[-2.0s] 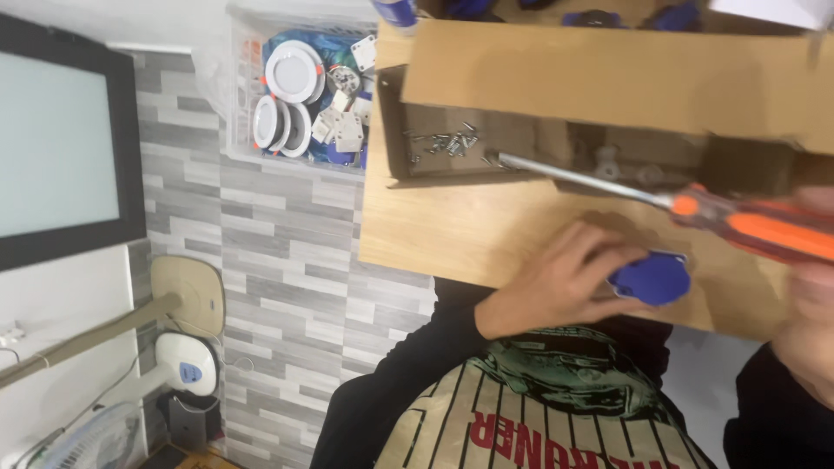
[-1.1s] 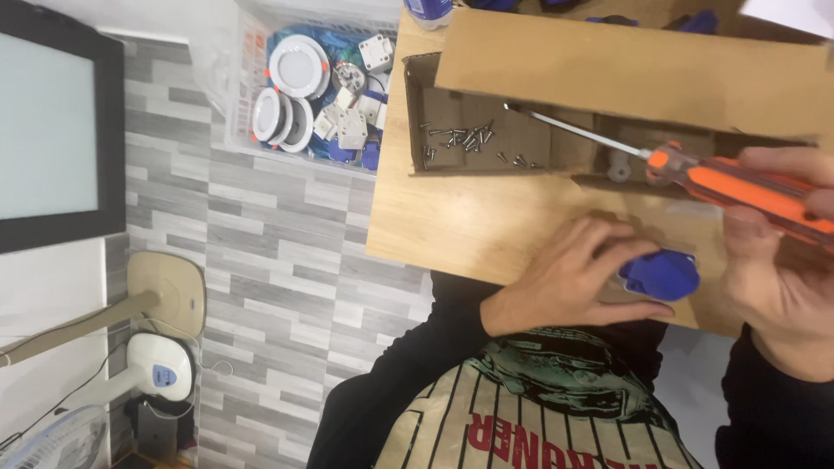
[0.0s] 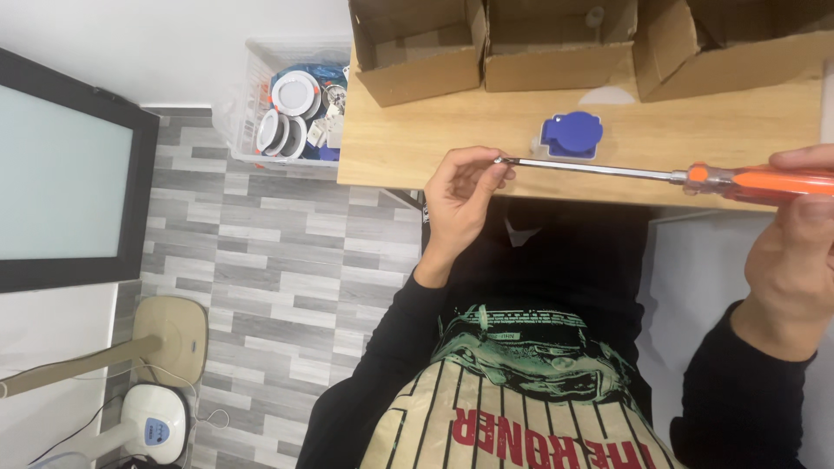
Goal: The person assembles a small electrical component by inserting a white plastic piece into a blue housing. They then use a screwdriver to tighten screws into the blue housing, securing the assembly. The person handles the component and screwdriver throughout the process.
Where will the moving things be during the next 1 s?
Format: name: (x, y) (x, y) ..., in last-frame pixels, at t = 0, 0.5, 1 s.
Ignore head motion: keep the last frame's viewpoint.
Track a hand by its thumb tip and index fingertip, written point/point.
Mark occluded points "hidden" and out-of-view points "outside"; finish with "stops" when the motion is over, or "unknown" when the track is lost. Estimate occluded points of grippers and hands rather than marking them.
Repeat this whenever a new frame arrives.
orange-handled screwdriver: (704, 177) (721, 193) (795, 122)
small silver screw: (499, 160) (524, 181) (604, 172)
left hand: (502, 168)/(498, 157) (515, 188)/(517, 181) (582, 168)/(598, 120)
right hand: (822, 192)/(748, 182) outside/(794, 180) outside

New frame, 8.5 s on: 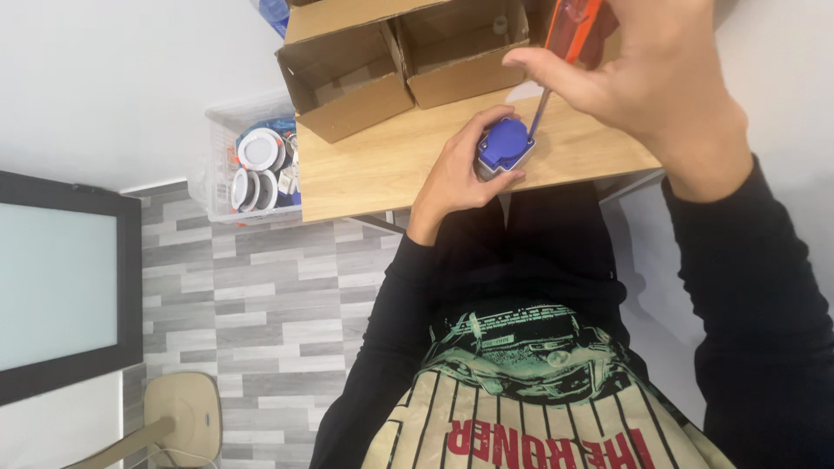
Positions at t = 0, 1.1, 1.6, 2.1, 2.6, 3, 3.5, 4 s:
orange-handled screwdriver: hidden outside (401, 36) (401, 52) (390, 23) outside (559, 111) (609, 142)
blue and white socket housing: (504, 146) (507, 163) (506, 153) (497, 137) (505, 147) stops
small silver screw: hidden hidden hidden hidden (327, 56) (330, 44) (397, 132) (434, 157)
left hand: (525, 174)/(514, 113) (531, 173)/(526, 135) (525, 162)/(509, 117) (510, 139)/(494, 104) (526, 177)/(504, 110) (458, 154)/(446, 122) (418, 153)/(394, 125) (435, 160)/(434, 149)

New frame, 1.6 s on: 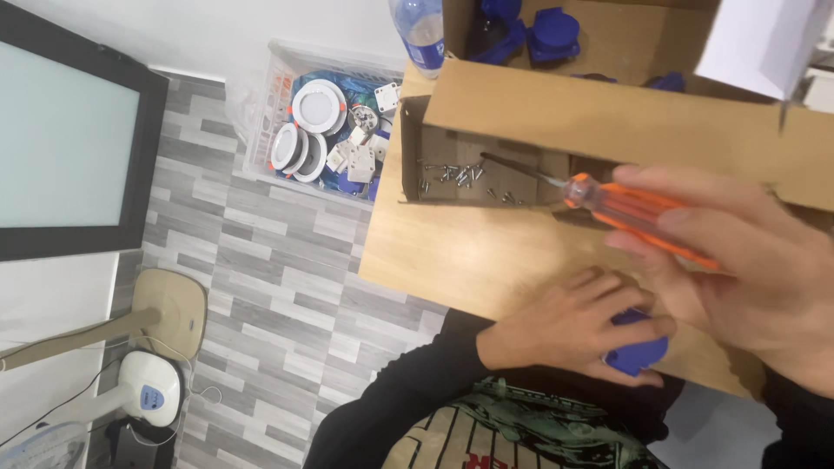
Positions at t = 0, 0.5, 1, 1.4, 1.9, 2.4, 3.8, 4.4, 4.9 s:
orange-handled screwdriver: (593, 197) (570, 184) (586, 173) (738, 270) (767, 430) outside outside outside outside
small silver screw: hidden hidden (480, 167) (512, 215) (544, 339) (568, 363) (593, 388) (636, 385) (691, 429)
left hand: (659, 381)/(665, 322) (660, 363)/(657, 304) (652, 398)/(662, 307) (591, 355)/(589, 301) (551, 353)/(542, 326) (561, 350)/(566, 342) (579, 387)/(592, 391) (635, 418)/(646, 409) (615, 381)/(666, 357)
right hand: (624, 244)/(638, 230) (593, 218)/(616, 212) (603, 195)/(589, 171) (808, 303)/outside outside outside outside outside outside

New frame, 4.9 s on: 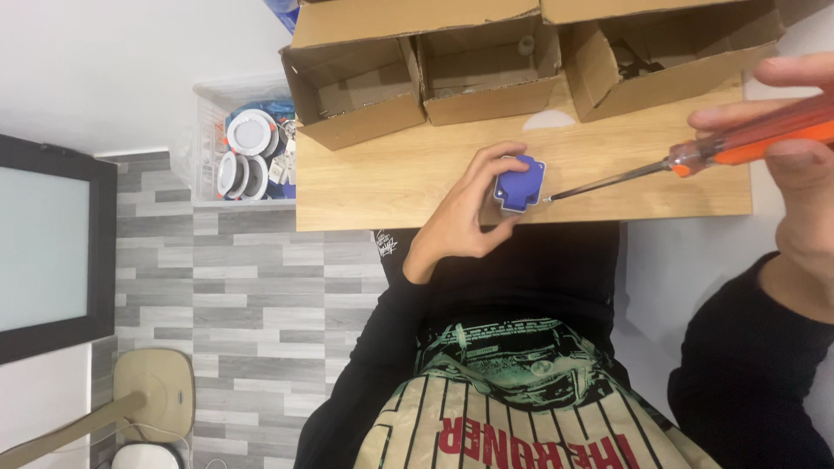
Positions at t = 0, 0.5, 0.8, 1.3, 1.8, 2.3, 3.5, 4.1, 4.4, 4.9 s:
orange-handled screwdriver: (697, 155) (653, 149) (624, 162) (626, 148) (624, 155) (623, 140) (620, 158) (626, 155) (623, 152) (619, 154)
left hand: (512, 221)/(527, 170) (533, 223)/(529, 174) stops
right hand: (798, 140)/(752, 74) (705, 136)/(762, 44) (657, 176)/(694, 78) (566, 152)/(653, 64) (632, 176)/(646, 68) (565, 136)/(635, 66) (618, 181)/(647, 83) (629, 160)/(640, 76) (616, 172)/(651, 78) (557, 166)/(627, 83)

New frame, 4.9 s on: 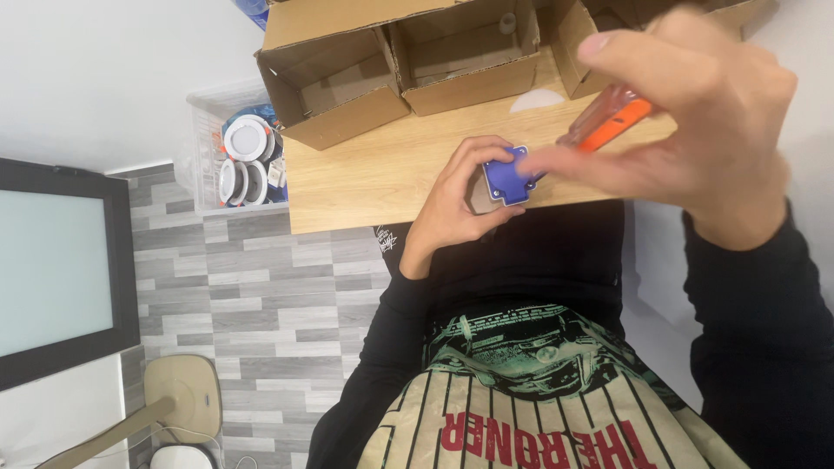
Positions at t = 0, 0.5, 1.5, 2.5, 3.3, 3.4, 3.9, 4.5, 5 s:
orange-handled screwdriver: (589, 130) (590, 127) (591, 128) (562, 125) (637, 100) (626, 107) (552, 138) (543, 140) (542, 139)
blue and white socket housing: (506, 177) (507, 177) (508, 177) (509, 177) (502, 170) (502, 167) (494, 164) (498, 159) (510, 166)
left hand: (523, 209)/(512, 159) (525, 209)/(514, 159) (526, 208)/(514, 159) (527, 208)/(513, 159) (530, 203)/(502, 142) (524, 196)/(496, 141) (509, 194)/(484, 138) (499, 186)/(490, 145) (503, 187)/(505, 147)
right hand: (526, 148)/(590, 53) (576, 144)/(599, 50) (525, 143)/(574, 80) (527, 156)/(585, 54) (672, 78)/(743, 50) (656, 86)/(721, 58) (574, 143)/(591, 111) (568, 134)/(580, 114) (529, 166)/(521, 131)

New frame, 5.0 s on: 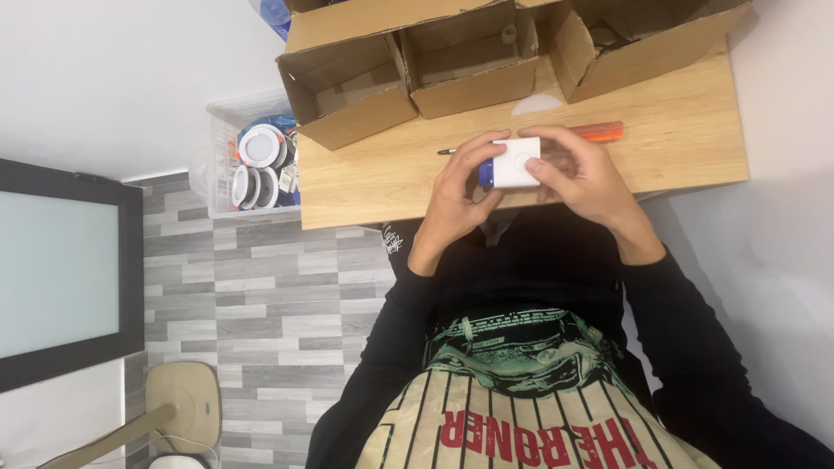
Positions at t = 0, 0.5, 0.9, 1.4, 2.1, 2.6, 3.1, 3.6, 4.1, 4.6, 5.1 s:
left hand: (505, 186)/(506, 145) (512, 188)/(500, 135) (519, 204)/(506, 141) (514, 193)/(496, 132) (515, 196)/(509, 144) (518, 204)/(501, 133) stops
right hand: (529, 164)/(521, 132) (524, 193)/(526, 143) (532, 183)/(534, 128) (531, 185)/(538, 125) (532, 192)/(532, 135) (534, 190)/(534, 136) (544, 177)/(536, 132) (538, 192)/(535, 133) (528, 200)/(540, 132) (544, 175)/(535, 135) (529, 201)/(530, 148)

